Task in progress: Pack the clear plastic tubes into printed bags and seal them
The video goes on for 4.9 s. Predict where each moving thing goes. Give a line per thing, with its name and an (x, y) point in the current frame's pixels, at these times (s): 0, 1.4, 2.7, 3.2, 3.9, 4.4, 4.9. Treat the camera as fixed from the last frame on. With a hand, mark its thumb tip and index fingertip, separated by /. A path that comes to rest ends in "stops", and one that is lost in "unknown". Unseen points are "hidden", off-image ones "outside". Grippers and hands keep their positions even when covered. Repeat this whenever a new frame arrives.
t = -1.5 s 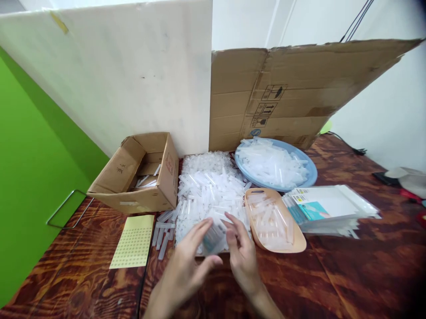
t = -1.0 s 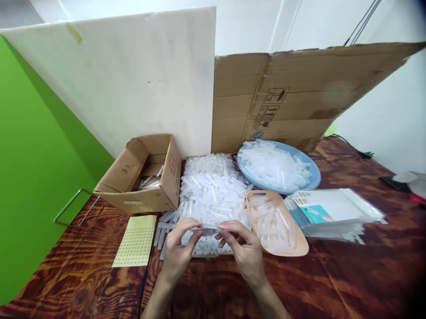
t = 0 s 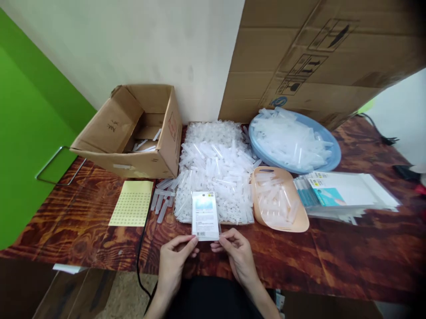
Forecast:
printed teal and white bag: (343, 191) (343, 191) (343, 191) (343, 191) (219, 204) (213, 214) (215, 245)
clear plastic tube: hidden hidden hidden hidden hidden (277, 197) (220, 232)
white adhesive backing strip: hidden hidden hidden hidden hidden (224, 176) (245, 208)
left hand: (198, 239)/(197, 237) (193, 231)/(194, 247) (242, 273)/(246, 263) (200, 216)/(202, 226) (214, 197)/(225, 199) (210, 214)/(209, 222) (211, 224)/(209, 236)
right hand: (221, 239)/(222, 240) (214, 224)/(216, 240) unknown

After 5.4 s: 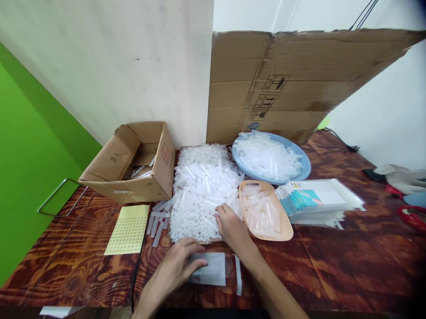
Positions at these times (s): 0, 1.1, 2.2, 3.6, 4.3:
clear plastic tube: hidden (226, 228) (218, 245) (220, 230) (210, 223)
left hand: (205, 258)/(205, 254) (202, 226)/(203, 228) (212, 243)/(214, 253) (178, 208)/(181, 209) (200, 219)/(199, 219)
right hand: (219, 214)/(216, 215) (218, 225)/(219, 226) (224, 241)/(226, 248) (215, 229)/(213, 229) (214, 225)/(213, 223)

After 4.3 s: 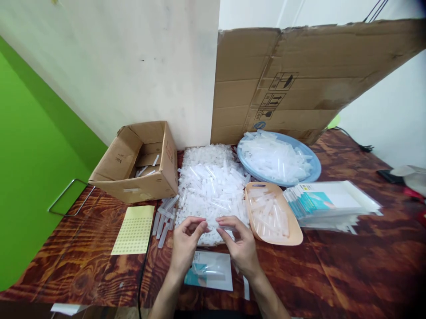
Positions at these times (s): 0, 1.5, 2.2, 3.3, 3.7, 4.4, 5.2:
printed teal and white bag: (208, 270) (215, 272) (211, 276) (212, 280) (217, 279) (212, 265) (210, 259)
clear plastic tube: (214, 276) (216, 277) (210, 278) (215, 283) (219, 286) hidden hidden
clear plastic tube: (216, 226) (255, 242) (261, 253) (277, 258) (261, 244) (210, 259) hidden
white adhesive backing strip: (246, 288) (245, 277) (235, 262) (251, 266) (253, 263) (242, 241) (240, 229)
left hand: (205, 221)/(205, 221) (214, 272)/(213, 249) (207, 294)/(200, 271) (211, 308)/(204, 272) (215, 277)/(207, 268) (204, 245)/(204, 258) (207, 251)/(209, 245)
right hand: (220, 228)/(219, 226) (243, 239)/(246, 239) (260, 248)/(257, 240) (254, 249)/(262, 268) (265, 242)/(252, 238) (235, 239)/(227, 246) (231, 252)/(226, 253)

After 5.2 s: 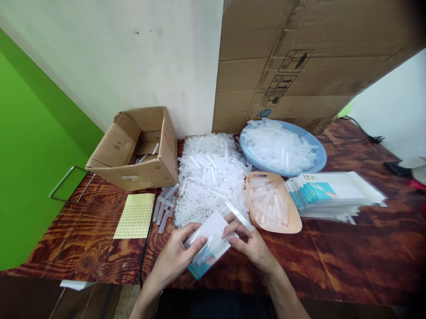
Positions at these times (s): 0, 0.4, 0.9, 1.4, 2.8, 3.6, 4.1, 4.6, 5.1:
printed teal and white bag: (209, 245) (216, 256) (213, 258) (220, 259) (214, 261) (213, 263) (211, 260) (210, 267) (209, 263)
white adhesive backing strip: (240, 216) (255, 243) (254, 247) (260, 248) (252, 243) (251, 249) (246, 250) (248, 258) (244, 247)
left hand: (205, 237)/(208, 231) (209, 253)/(210, 242) (210, 252)/(212, 243) (215, 252)/(218, 246) (211, 255)/(213, 245) (209, 258)/(211, 249) (203, 256)/(204, 244) (206, 260)/(207, 250) (206, 257)/(208, 250)
right hand: (229, 238)/(224, 239) (261, 234)/(247, 242) (221, 262)/(213, 245) (232, 241)/(231, 245) (230, 244)/(231, 245) (226, 259)/(225, 259) (244, 229)/(244, 245) (224, 281)/(215, 265) (218, 248)/(220, 251)

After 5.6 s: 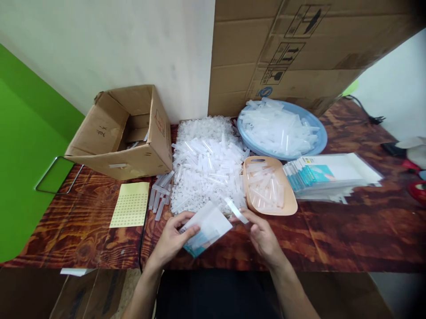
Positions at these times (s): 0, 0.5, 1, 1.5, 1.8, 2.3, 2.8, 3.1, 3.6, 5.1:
printed teal and white bag: (206, 229) (211, 213) (217, 231) (213, 251) (209, 252) (209, 248) (212, 241) (214, 241) (205, 210) (204, 209)
white adhesive backing strip: (236, 210) (228, 200) (220, 190) hidden hidden hidden (122, 132) hidden hidden hidden
left hand: (199, 224)/(199, 219) (202, 219)/(203, 209) (212, 227)/(217, 213) (216, 207)/(221, 206) (209, 205)/(216, 207) (206, 209)/(211, 209) (109, 132)/(112, 132) (111, 118)/(108, 114) (211, 224)/(204, 199) (190, 229)/(191, 233)
right hand: (251, 226)/(234, 219) (216, 213)/(218, 216) (219, 202)/(214, 200) (211, 217)/(205, 219) (208, 216)/(202, 222) (206, 213)/(201, 221) (214, 210)/(203, 205) (216, 210)/(205, 204) (226, 221)/(208, 197) (214, 212)/(217, 210)

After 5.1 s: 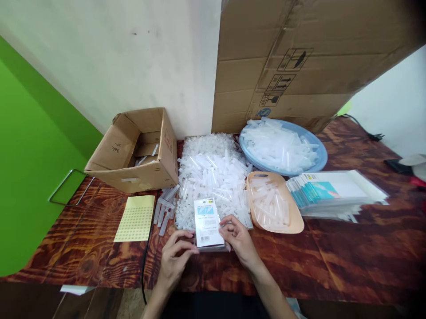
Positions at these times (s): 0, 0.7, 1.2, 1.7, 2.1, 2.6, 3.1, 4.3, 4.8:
printed teal and white bag: (208, 224) (209, 224) (209, 224) (209, 224) (208, 223) (207, 225) (207, 225) (222, 228) (222, 260)
left hand: (195, 244)/(196, 250) (204, 246)/(204, 252) (204, 245)/(204, 251) (202, 242)/(203, 251) (199, 240)/(203, 252) (203, 241)/(197, 243) (202, 243)/(194, 244) (205, 231)/(208, 228) (208, 235)/(216, 239)
right hand: (219, 227)/(221, 225) (228, 243)/(223, 238) (222, 236)/(225, 245) (221, 232)/(224, 244) (222, 231)/(226, 244) (223, 233)/(222, 245) (218, 237)/(220, 232) (235, 214)/(232, 204) (216, 235)/(217, 242)

